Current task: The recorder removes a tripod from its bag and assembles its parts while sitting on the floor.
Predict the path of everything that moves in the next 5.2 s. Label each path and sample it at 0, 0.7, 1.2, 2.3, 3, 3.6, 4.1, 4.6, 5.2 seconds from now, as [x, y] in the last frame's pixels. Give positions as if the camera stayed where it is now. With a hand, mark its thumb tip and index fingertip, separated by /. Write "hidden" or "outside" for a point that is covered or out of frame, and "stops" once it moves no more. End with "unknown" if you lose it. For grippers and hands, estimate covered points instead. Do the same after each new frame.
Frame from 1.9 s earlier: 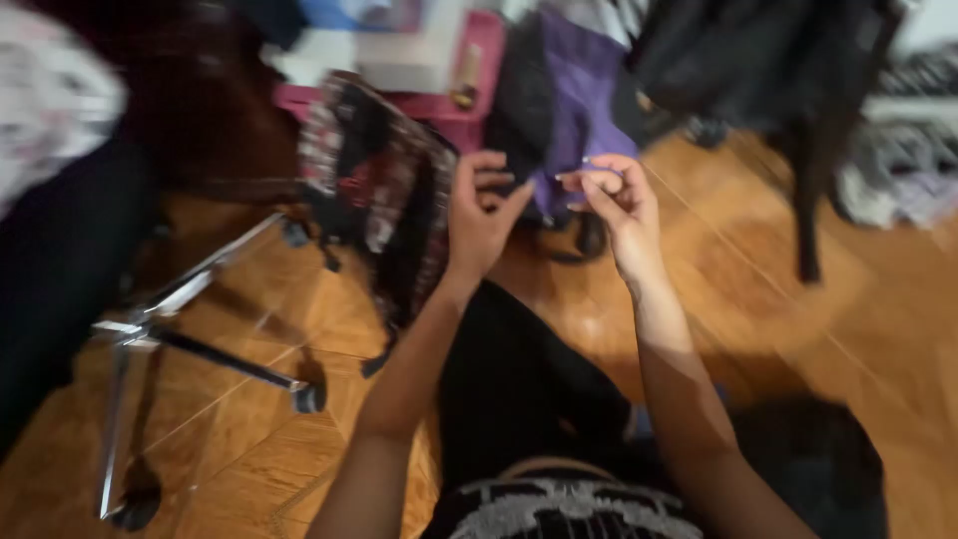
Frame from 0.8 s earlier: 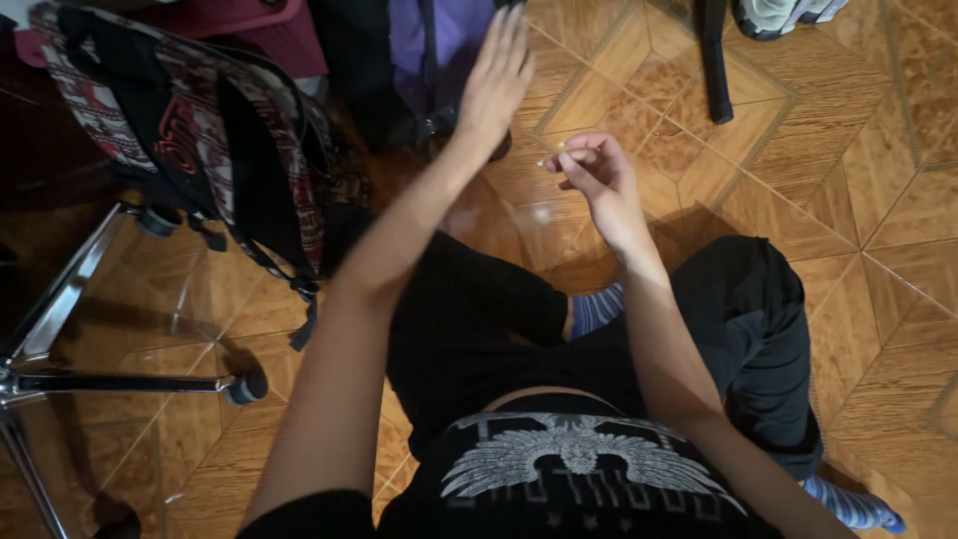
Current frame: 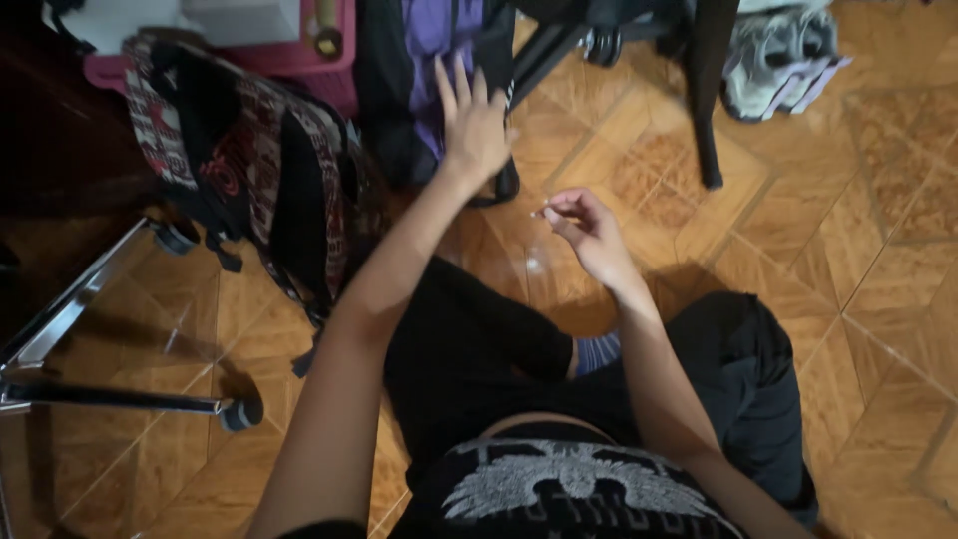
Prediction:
red, white and black patterned backpack: [254, 172] [254, 172] [265, 216] [220, 266] [246, 233] [199, 258] [211, 280] [288, 224] [230, 196]
left hand: [516, 132]/[496, 94] [391, 257]/[362, 242] [316, 152]/[320, 102] [226, 303]/[190, 318] [361, 264]/[335, 206] [220, 292]/[196, 251] [118, 393]/[113, 356] [310, 292]/[242, 254] [330, 297]/[252, 291]
right hand: [550, 219]/[552, 204] [512, 219]/[520, 192] [440, 262]/[443, 229] [307, 161]/[332, 170] [341, 205]/[346, 207] [338, 178]/[342, 160] [326, 193]/[323, 193] [349, 214]/[324, 218] [264, 246]/[277, 222]

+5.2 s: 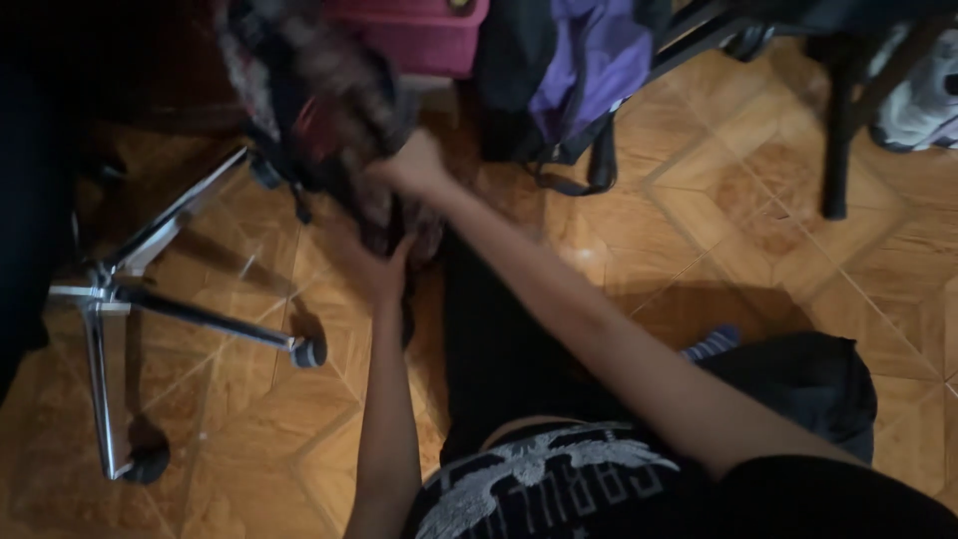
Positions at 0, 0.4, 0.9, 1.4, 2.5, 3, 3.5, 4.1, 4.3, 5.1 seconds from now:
red, white and black patterned backpack: [337, 120] [291, 118] [709, 126] [887, 124] [797, 72] [786, 80] [812, 80] [817, 51] [803, 51] [813, 76]
left hand: [412, 236]/[343, 215] [488, 254]/[397, 230] [699, 264]/[695, 224] [797, 253]/[766, 179] [714, 138]/[731, 91] [676, 155]/[679, 126] [718, 139]/[716, 104] [731, 130]/[723, 97] [737, 130]/[725, 90] [689, 188]/[679, 147]
right hand: [366, 171]/[379, 151] [432, 235]/[442, 141] [764, 254]/[816, 188] [873, 193]/[893, 174] [807, 72]/[815, 63] [844, 49]/[890, 31] [906, 78]/[895, 76] [758, 138]/[837, 120] [751, 144]/[824, 120] [783, 158]/[828, 148]

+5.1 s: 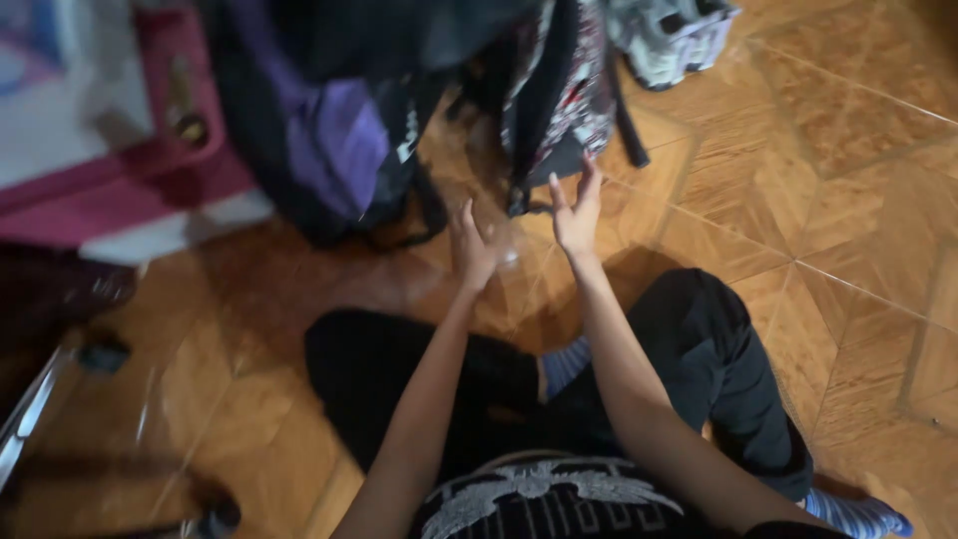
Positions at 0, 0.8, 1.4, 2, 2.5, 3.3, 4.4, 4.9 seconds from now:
red, white and black patterned backpack: [551, 90] [551, 90] [537, 65] [544, 47] [532, 121] [485, 185] [438, 168] [308, 152]
left hand: [495, 228]/[466, 197] [313, 286]/[271, 267] [380, 244]/[342, 218] [525, 138]/[484, 95] [523, 246]/[489, 197] [453, 349]/[416, 272] outside outside
right hand: [552, 177]/[584, 153] [406, 233]/[426, 193] [485, 143]/[568, 107] [507, 80]/[529, 75] [529, 195]/[534, 190] [502, 278]/[520, 268] [446, 232]/[462, 208] [167, 137]/[178, 96]

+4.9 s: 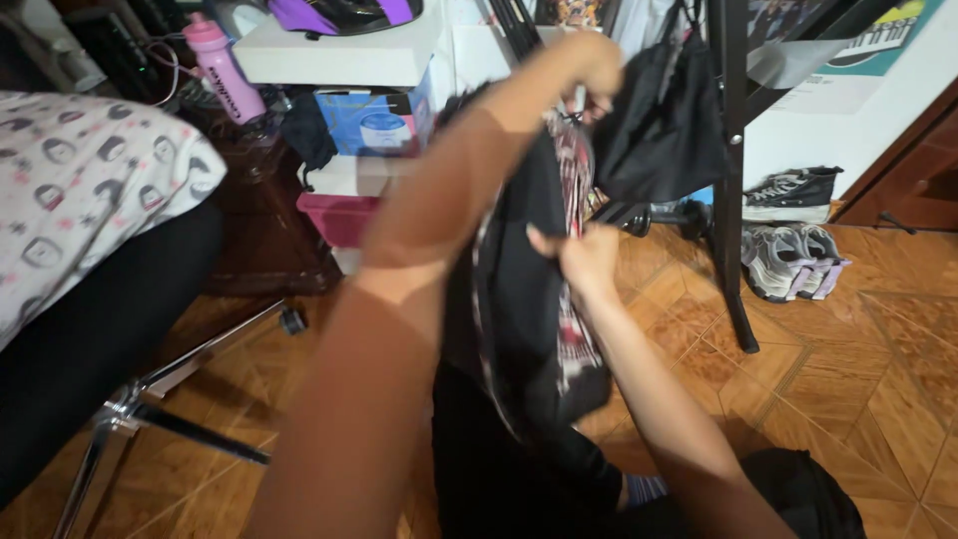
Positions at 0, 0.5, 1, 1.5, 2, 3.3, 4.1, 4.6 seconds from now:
red, white and black patterned backpack: [531, 277] [526, 130] [557, 83] [509, 138] [508, 148] [513, 184] [518, 163] [524, 189]
black tripod: [516, 30] hidden hidden hidden hidden hidden hidden [498, 8]
left hand: [609, 108]/[598, 116] [634, 29]/[627, 27] [553, 214]/[500, 130] [522, 245]/[495, 189] [510, 238]/[483, 198] [513, 209]/[510, 176] [529, 203]/[525, 165] [526, 104]/[521, 76]
right hand: [531, 238]/[543, 222] [578, 85]/[589, 91] [547, 62]/[571, 73] [502, 162]/[546, 143] [489, 175]/[537, 130] [526, 215]/[535, 175] [540, 226]/[567, 175] [524, 55]/[546, 20]

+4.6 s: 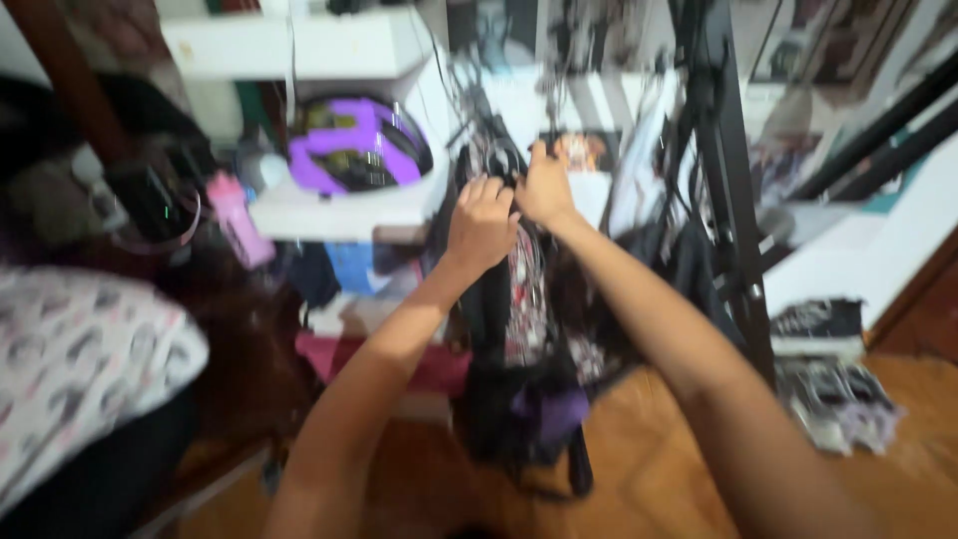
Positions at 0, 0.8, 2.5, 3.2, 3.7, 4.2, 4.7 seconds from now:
red, white and black patterned backpack: [521, 284] [513, 292] [479, 207] [479, 207] hidden hidden hidden
black tripod: [491, 142] [513, 173] [274, 211] [168, 537] [315, 529] [468, 466] [510, 465]
left hand: [517, 213]/[512, 191] [481, 191]/[474, 173] [435, 215]/[400, 191] outside/[179, 529] outside [455, 491]/[460, 470] [487, 478]/[501, 488]
right hand: [516, 175]/[532, 149] [509, 185]/[524, 159] [327, 220]/[279, 166] [430, 388]/[426, 357] [570, 475]/[569, 448] [689, 524]/[691, 493] outside/[733, 536]

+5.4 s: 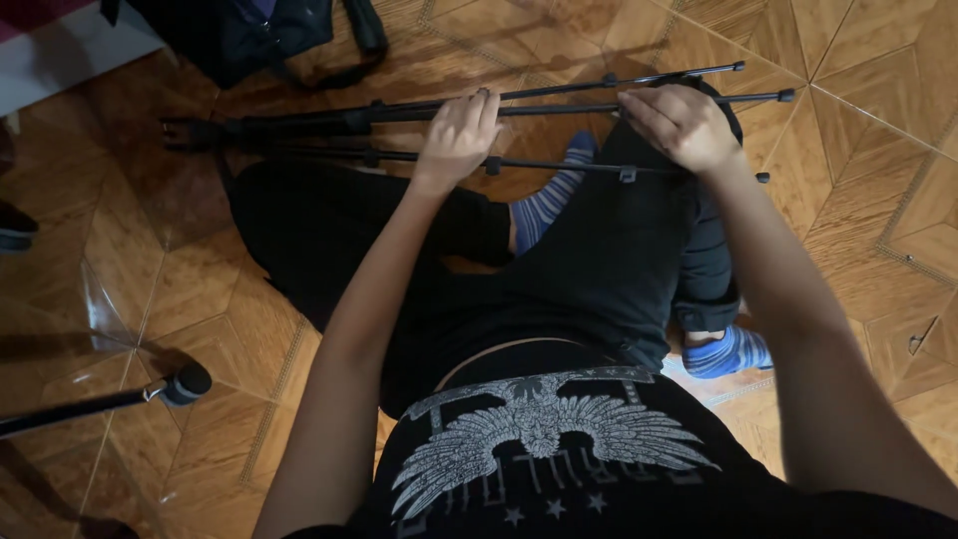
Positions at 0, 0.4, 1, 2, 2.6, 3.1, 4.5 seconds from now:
black tripod: [397, 127] [389, 134] [390, 125] [397, 126] [400, 123] [424, 120] [469, 203]
left hand: [500, 124]/[492, 93] [476, 113]/[480, 85] [495, 66]/[489, 86] [500, 59]/[485, 81] [440, 110]/[420, 99] [466, 109]/[446, 92] [444, 194]/[405, 182]
right hand: [632, 111]/[624, 92] [622, 114]/[612, 85] [633, 89]/[622, 56] [682, 22]/outside [624, 38]/[617, 27] [523, 83]/[534, 61] [728, 64]/[768, 6]

